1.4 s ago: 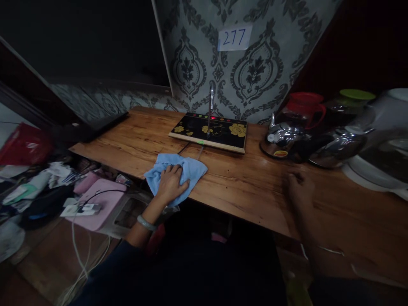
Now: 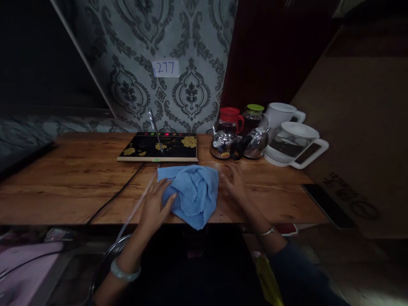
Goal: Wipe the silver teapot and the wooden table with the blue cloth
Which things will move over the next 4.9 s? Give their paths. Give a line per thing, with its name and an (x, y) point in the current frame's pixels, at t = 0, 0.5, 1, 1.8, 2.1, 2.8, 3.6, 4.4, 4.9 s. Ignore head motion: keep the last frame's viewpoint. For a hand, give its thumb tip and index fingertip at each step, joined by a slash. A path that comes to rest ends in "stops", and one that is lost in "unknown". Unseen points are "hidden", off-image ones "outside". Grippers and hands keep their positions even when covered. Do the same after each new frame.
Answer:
blue cloth: (191, 194) (198, 184) (203, 180) (258, 173) (263, 183) (245, 194) (207, 193) (265, 185) (234, 190)
left hand: (174, 193)/(172, 181) (173, 202)/(173, 192) stops
right hand: (222, 175)/(222, 165) (209, 176)/(203, 168) (217, 175)/(211, 167) (273, 174)/(271, 164) (275, 183)/(277, 176) (252, 193)/(253, 181) (207, 194)/(200, 182) (274, 176)/(267, 165) (232, 186)/(238, 170)

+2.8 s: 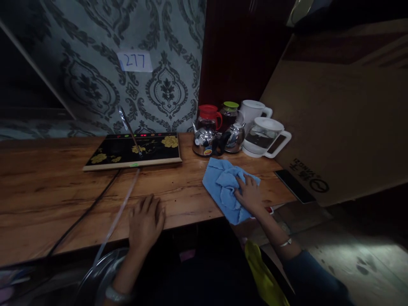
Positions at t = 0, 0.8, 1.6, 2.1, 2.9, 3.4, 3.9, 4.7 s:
blue cloth: (229, 189) (194, 193) (246, 178) (219, 186) (177, 193) (209, 181) (244, 180) (173, 199)
left hand: (161, 208)/(158, 199) (161, 208)/(158, 198) (161, 208)/(159, 199) (162, 208)/(158, 199) (161, 206)/(154, 193) (161, 207)/(157, 198) (163, 209)/(160, 200) (109, 225)/(110, 215)
right hand: (236, 187)/(235, 176) (194, 195)/(186, 183) (254, 169)/(247, 159) (217, 183)/(221, 166) (173, 204)/(166, 189) (211, 184)/(204, 175) (240, 180)/(237, 172) (167, 205)/(164, 191)

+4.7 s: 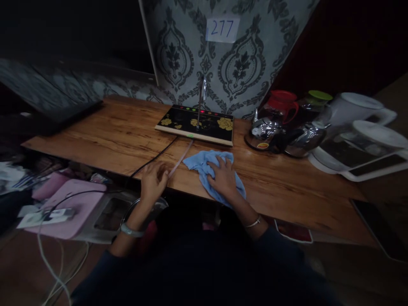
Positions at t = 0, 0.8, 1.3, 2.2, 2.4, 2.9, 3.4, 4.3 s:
blue cloth: (214, 173) (216, 174) (203, 162) (254, 175) (259, 181) (196, 164) (165, 175) (127, 150)
left hand: (167, 171)/(167, 164) (161, 180)/(163, 178) (160, 182)/(162, 176) (162, 184)/(165, 178) (165, 184)/(167, 182) (167, 186)/(173, 182) (146, 181)/(150, 178) (113, 138)/(95, 122)
right hand: (208, 175)/(208, 163) (214, 177)/(210, 164) (203, 164)/(198, 154) (253, 173)/(250, 165) (258, 180)/(256, 171) (202, 156)/(196, 146) (165, 186)/(159, 176) (185, 155)/(181, 154)

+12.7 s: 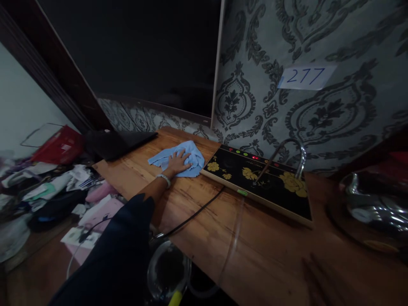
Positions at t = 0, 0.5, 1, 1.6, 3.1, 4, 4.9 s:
blue cloth: (180, 160) (182, 170) (183, 178) (185, 183) (151, 209) (222, 221) (199, 297)
left hand: (191, 164)/(190, 154) (197, 176)/(194, 162) (201, 184)/(196, 169) (211, 190)/(197, 172) (152, 213)/(153, 205) (230, 215)/(235, 195) (193, 282)/(210, 266)

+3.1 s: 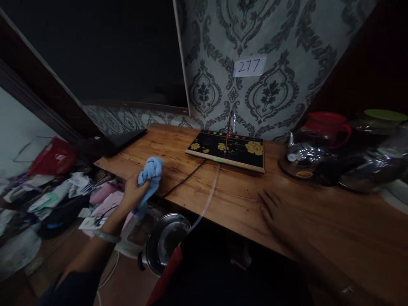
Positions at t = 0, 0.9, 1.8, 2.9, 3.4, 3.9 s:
blue cloth: (149, 179) (204, 184) (186, 218) (232, 205) (236, 234) (299, 224)
left hand: (149, 181)/(149, 177) (209, 178)/(212, 165) (181, 210)/(192, 203) (237, 209)/(244, 193) (231, 231)/(240, 217) (291, 225)/(285, 202)

